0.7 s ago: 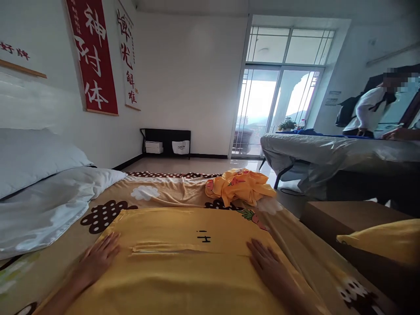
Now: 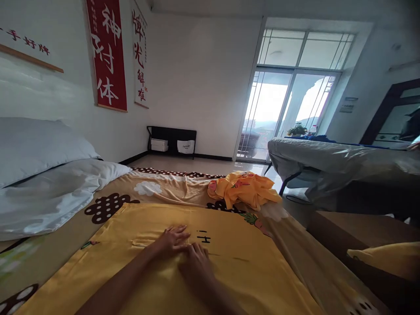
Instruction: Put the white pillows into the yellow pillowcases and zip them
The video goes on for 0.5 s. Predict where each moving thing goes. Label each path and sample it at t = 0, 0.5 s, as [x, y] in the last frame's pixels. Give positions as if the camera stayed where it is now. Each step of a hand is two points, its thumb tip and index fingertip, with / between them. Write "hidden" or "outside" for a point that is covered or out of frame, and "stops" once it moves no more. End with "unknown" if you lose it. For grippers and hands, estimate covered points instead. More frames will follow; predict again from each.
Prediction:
yellow pillowcase: [184, 261] [185, 270]
left hand: [188, 250]/[190, 237] [186, 240]/[188, 239]
right hand: [185, 266]/[182, 255] [183, 281]/[180, 282]

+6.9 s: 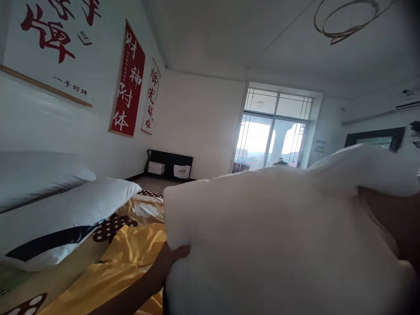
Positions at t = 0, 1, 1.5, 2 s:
white pillow with dark stripe: [282, 241] [253, 273] [270, 284] [292, 306]

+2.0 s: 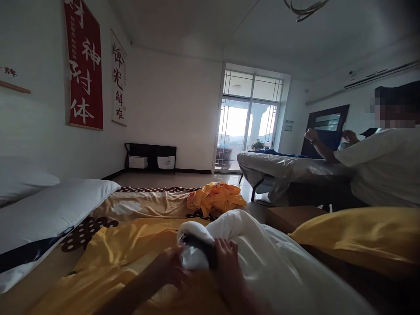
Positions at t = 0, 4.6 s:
yellow pillowcase: [135, 267] [81, 260]
white pillow with dark stripe: [269, 267] [212, 248]
left hand: [186, 243]/[190, 260] [145, 261]/[135, 265]
right hand: [215, 256]/[209, 247] [143, 269]/[142, 268]

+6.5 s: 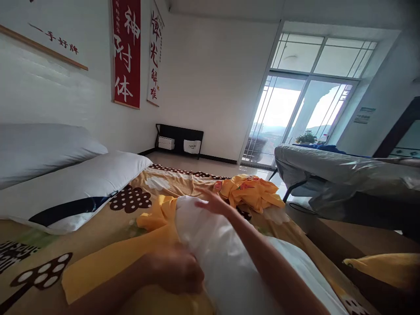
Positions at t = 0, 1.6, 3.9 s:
yellow pillowcase: [135, 258] [145, 245] [168, 224]
white pillow with dark stripe: [243, 258] [243, 257] [233, 245]
left hand: [193, 289]/[185, 292] [198, 214]/[200, 211] [173, 186]/[171, 186]
right hand: [193, 208]/[194, 193] [186, 226]/[189, 224] [214, 205]/[213, 205]

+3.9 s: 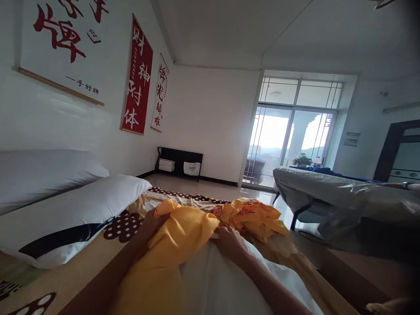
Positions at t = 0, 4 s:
yellow pillowcase: [164, 254] [141, 259]
white pillow with dark stripe: [233, 280] [224, 283]
left hand: [171, 211]/[169, 211] [212, 230]/[212, 229]
right hand: [212, 231]/[211, 232] [207, 248]/[205, 245]

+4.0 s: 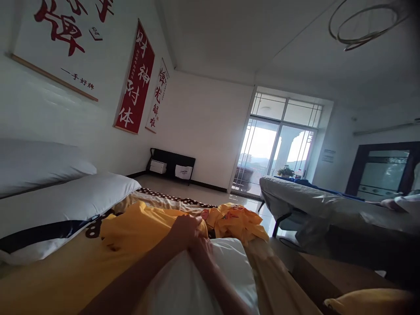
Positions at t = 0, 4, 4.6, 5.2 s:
yellow pillowcase: [125, 254] [147, 275] [157, 266] [155, 261]
white pillow with dark stripe: [203, 280] [194, 288] [193, 291] [195, 283]
left hand: [196, 229]/[196, 229] [157, 216]/[151, 230] [150, 212]/[145, 221] [142, 197]/[138, 203]
right hand: [190, 247]/[189, 244] [188, 242]/[179, 246] [192, 214]/[189, 203] [188, 207]/[192, 219]

